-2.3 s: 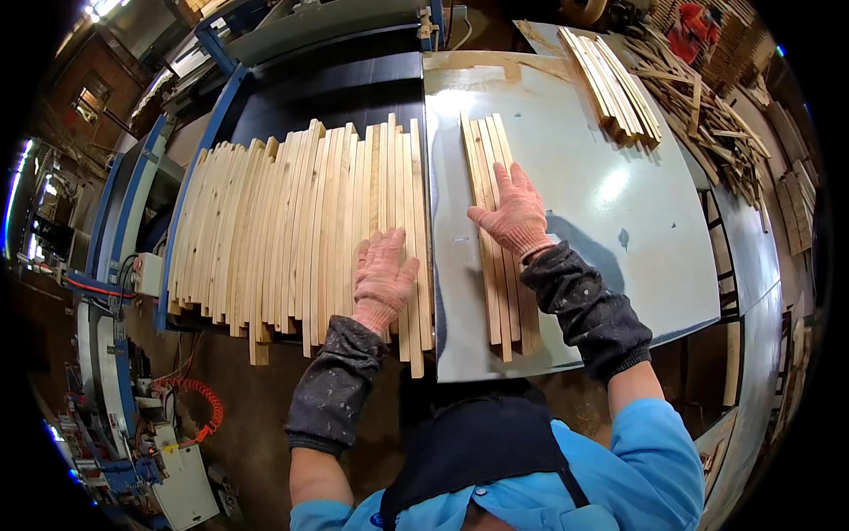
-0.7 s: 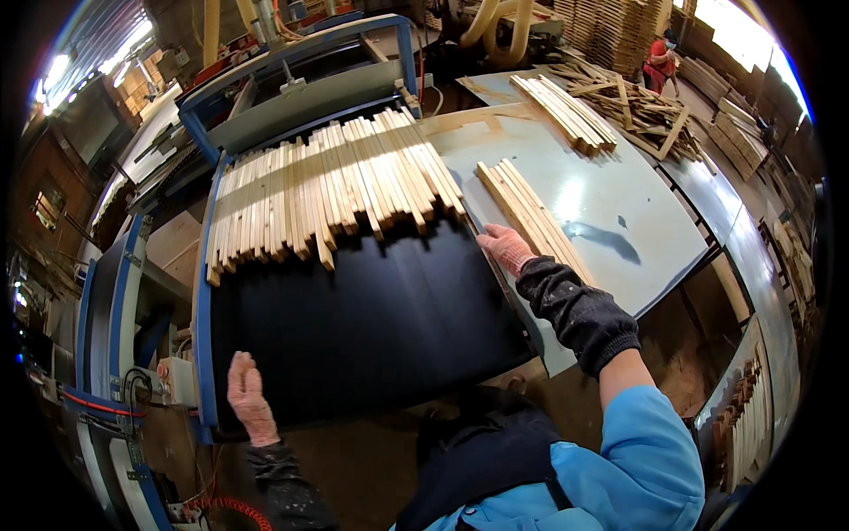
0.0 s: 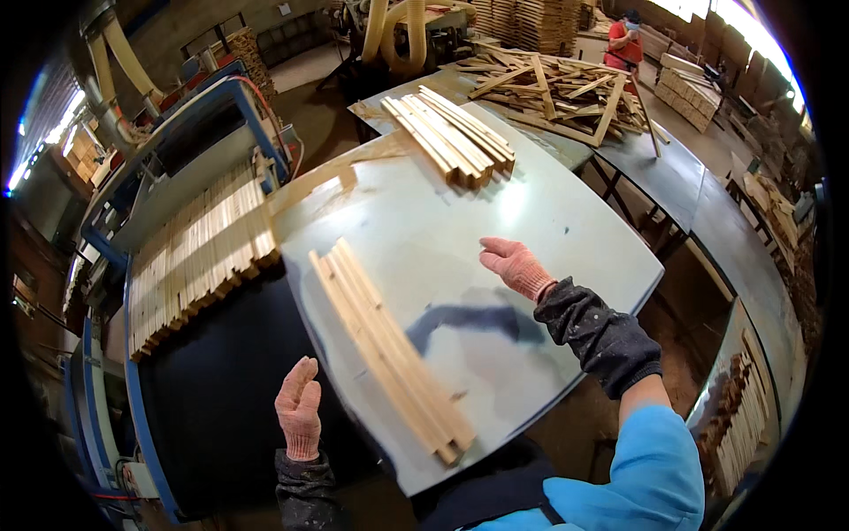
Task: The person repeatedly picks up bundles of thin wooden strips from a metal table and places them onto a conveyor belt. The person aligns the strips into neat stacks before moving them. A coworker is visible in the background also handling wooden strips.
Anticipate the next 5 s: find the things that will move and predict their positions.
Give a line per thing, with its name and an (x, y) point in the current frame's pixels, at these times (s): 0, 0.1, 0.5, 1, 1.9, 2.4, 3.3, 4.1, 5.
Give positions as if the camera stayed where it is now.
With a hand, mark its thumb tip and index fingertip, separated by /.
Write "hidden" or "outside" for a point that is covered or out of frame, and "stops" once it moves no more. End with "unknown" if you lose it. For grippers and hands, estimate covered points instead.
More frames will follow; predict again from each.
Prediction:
small bundle of wooden strips: (390, 350) (390, 350) (390, 350) (390, 350) (387, 345) (388, 354) (197, 452) (152, 458) hidden
wide bundle of pale wooden strips: (450, 135) (450, 135) (450, 135) (451, 139) (492, 271) (440, 321) (233, 443) (192, 436) (192, 436)
left hand: (314, 383)/(308, 357) (341, 345)/(333, 319) (433, 212)/(404, 202) (458, 176)/(441, 167) (408, 335)/(365, 310) (402, 361)/(353, 345) (203, 468)/(186, 459) (215, 497)/(212, 490) (488, 422)/(489, 421)
right hand: (481, 257)/(482, 241) (499, 228)/(501, 214) (505, 162)/(518, 147) (485, 156)/(492, 146) (531, 244)/(535, 233) (461, 287)/(467, 273) (246, 420)/(265, 405) (211, 417)/(219, 427) (484, 402)/(461, 393)

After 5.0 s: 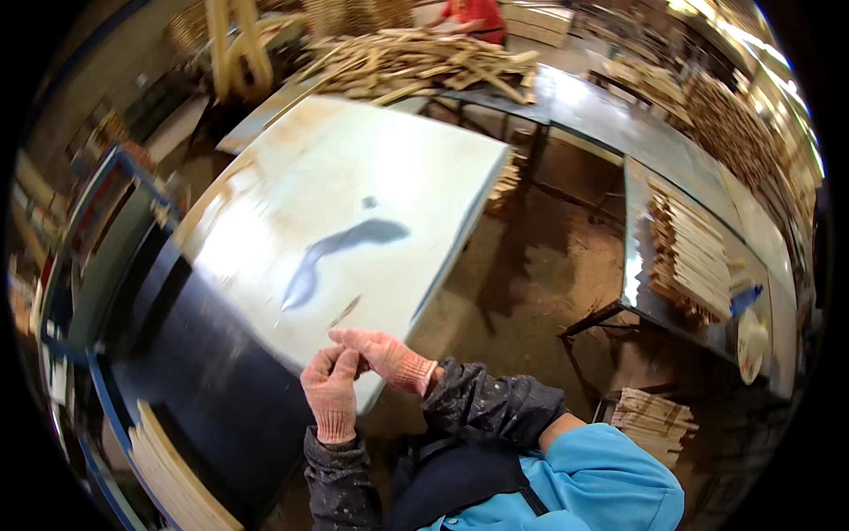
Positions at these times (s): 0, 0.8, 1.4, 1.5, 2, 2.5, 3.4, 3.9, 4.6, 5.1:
bundle of aligned wooden strips: hidden hidden hidden hidden hidden hidden (521, 103) (530, 98) (533, 89) (538, 101)
left hand: (351, 351)/(355, 351) (567, 216)/(561, 229) (586, 167)/(583, 177) (585, 167)/(582, 173) (573, 133)/(574, 140) (528, 97)/(527, 101) (536, 75)/(530, 82) (487, 39)/(482, 38) (553, 101)/(547, 104) (566, 113)/(555, 117)
right hand: (344, 335)/(329, 337) (585, 229)/(578, 223) (606, 210)/(603, 213) (610, 205)/(605, 208) (615, 163)/(612, 167) (587, 147)/(584, 155) (547, 120)/(545, 118) (555, 111)/(550, 116) (556, 106)/(552, 115) (557, 113)/(553, 120)

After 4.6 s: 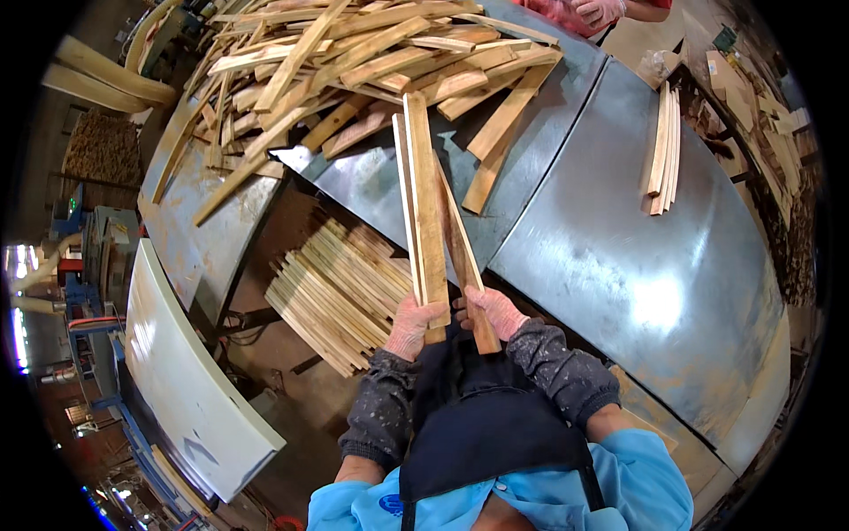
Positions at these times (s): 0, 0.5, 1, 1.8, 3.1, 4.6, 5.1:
bundle of aligned wooden strips: (438, 226) (443, 251) (447, 237) (442, 245) (434, 234) (431, 221) (434, 224)
short brownish wooden strip: hidden hidden hidden (585, 296) (616, 318) stops
flat tan wooden strip: (488, 173) (488, 173) (488, 173) (488, 173) (510, 167) hidden hidden
left hand: (442, 305)/(441, 290) (466, 332)/(454, 312) (469, 306)/(460, 285) (476, 307)/(466, 289) (465, 302)/(444, 286) (471, 281)/(454, 269) (387, 196)/(357, 176)
right hand: (468, 288)/(460, 294) (470, 293)/(462, 295) (458, 286)/(457, 272) (614, 359)/(630, 335) (497, 226)/(528, 205) (470, 294)/(469, 264) (425, 223)/(461, 186)

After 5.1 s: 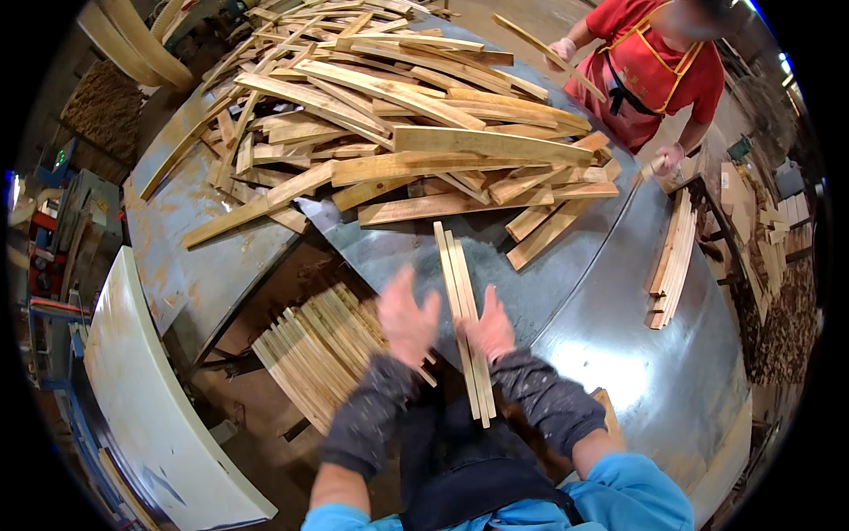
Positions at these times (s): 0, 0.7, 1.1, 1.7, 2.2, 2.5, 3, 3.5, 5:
bundle of aligned wooden strips: (464, 323) (469, 316) (477, 338) (475, 328) (475, 329) (473, 329) (475, 330) (473, 330) (459, 326)
long flat wooden strip: (494, 143) (494, 143) (494, 143) (494, 143) (501, 329) (569, 380) (541, 353) hidden hidden
pair of reddish wooden strips: hidden hidden hidden hidden hidden hidden (435, 209) (435, 209) (456, 206)
left hand: (434, 296)/(406, 268) (423, 324)/(427, 325) (469, 398)/(471, 398) (500, 379)/(456, 354) (504, 382)/(465, 356) (498, 382)/(455, 354) (500, 380)/(450, 352) (499, 385)/(456, 354) (496, 376)/(447, 350)
right hand: (457, 322)/(496, 287) (470, 364)/(496, 325) (486, 367)/(502, 333) (487, 329)/(510, 304) (516, 283)/(516, 288) (550, 314)/(540, 316) (483, 311)/(494, 298) (516, 243)/(555, 246) (481, 221)/(472, 195)

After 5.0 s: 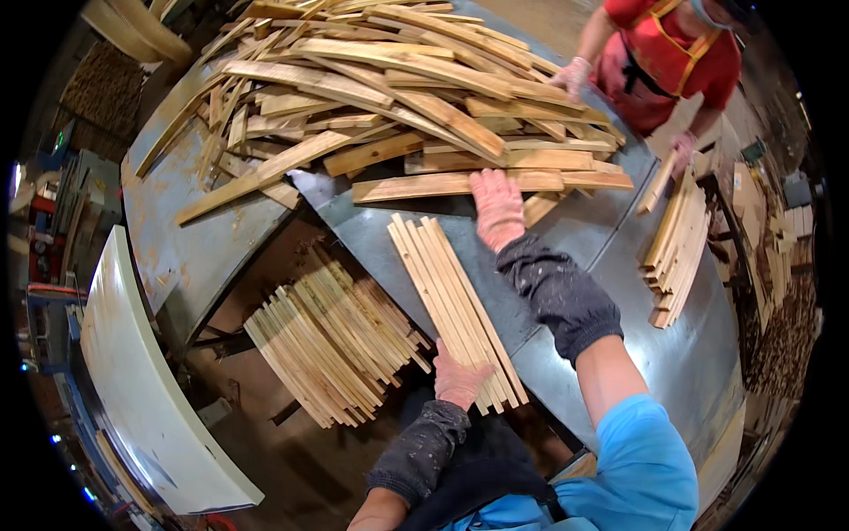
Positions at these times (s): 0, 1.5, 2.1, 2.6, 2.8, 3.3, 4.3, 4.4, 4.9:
bundle of aligned wooden strips: (456, 312) (455, 313) (456, 312) (455, 312) (459, 309) (458, 309) (466, 312) (464, 311) (461, 334)
pair of reddish wooden strips: (458, 185) (528, 171) (490, 187) (488, 265) (483, 290) hidden hidden hidden hidden
orange-tan wooden strip: (544, 204) (544, 204) (544, 204) (544, 204) (544, 204) (561, 235) (510, 293) (509, 292) hidden
left hand: (492, 367)/(443, 336) (488, 359)/(445, 334) (487, 357)/(444, 331) (488, 357)/(432, 334) (483, 357)/(429, 333) (480, 358)/(439, 335) (455, 327)/(430, 312) (452, 322)/(427, 307) (459, 363)/(428, 335)
right hand: (484, 202)/(476, 174) (565, 171)/(556, 145) (562, 211)/(560, 203) (512, 342)/(520, 325) (505, 335)/(515, 314) (532, 265)/(525, 260) (513, 279)/(510, 270) (495, 291)/(494, 279) (479, 336)/(493, 315)

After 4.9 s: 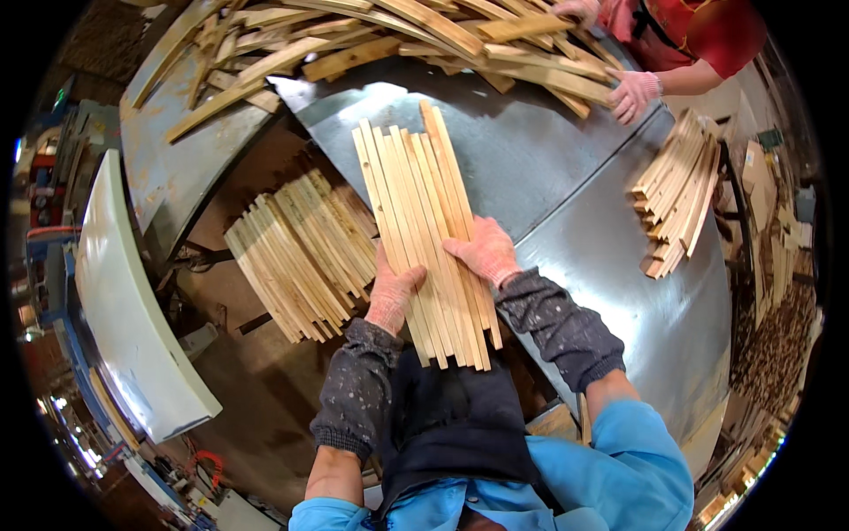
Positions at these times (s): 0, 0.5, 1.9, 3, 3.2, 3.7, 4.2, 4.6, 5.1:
bundle of aligned wooden strips: (427, 239) (176, 290) (161, 377) (139, 395) (134, 404) (126, 405) (125, 407) (125, 404) (120, 411)
left hand: (421, 269)/(393, 238) (213, 371)/(166, 322) (155, 389)/(146, 378) (153, 425)/(141, 406) (159, 440)/(140, 419) (161, 444)/(141, 426) (152, 443)/(135, 427) stops
right hand: (446, 243)/(466, 226) (252, 331)/(237, 267) (169, 362)/(151, 342) (143, 390)/(148, 377) (136, 399)/(139, 385) (130, 405)/(133, 390) (126, 401)/(131, 392) (127, 397)/(131, 391) (122, 408)/(124, 400)

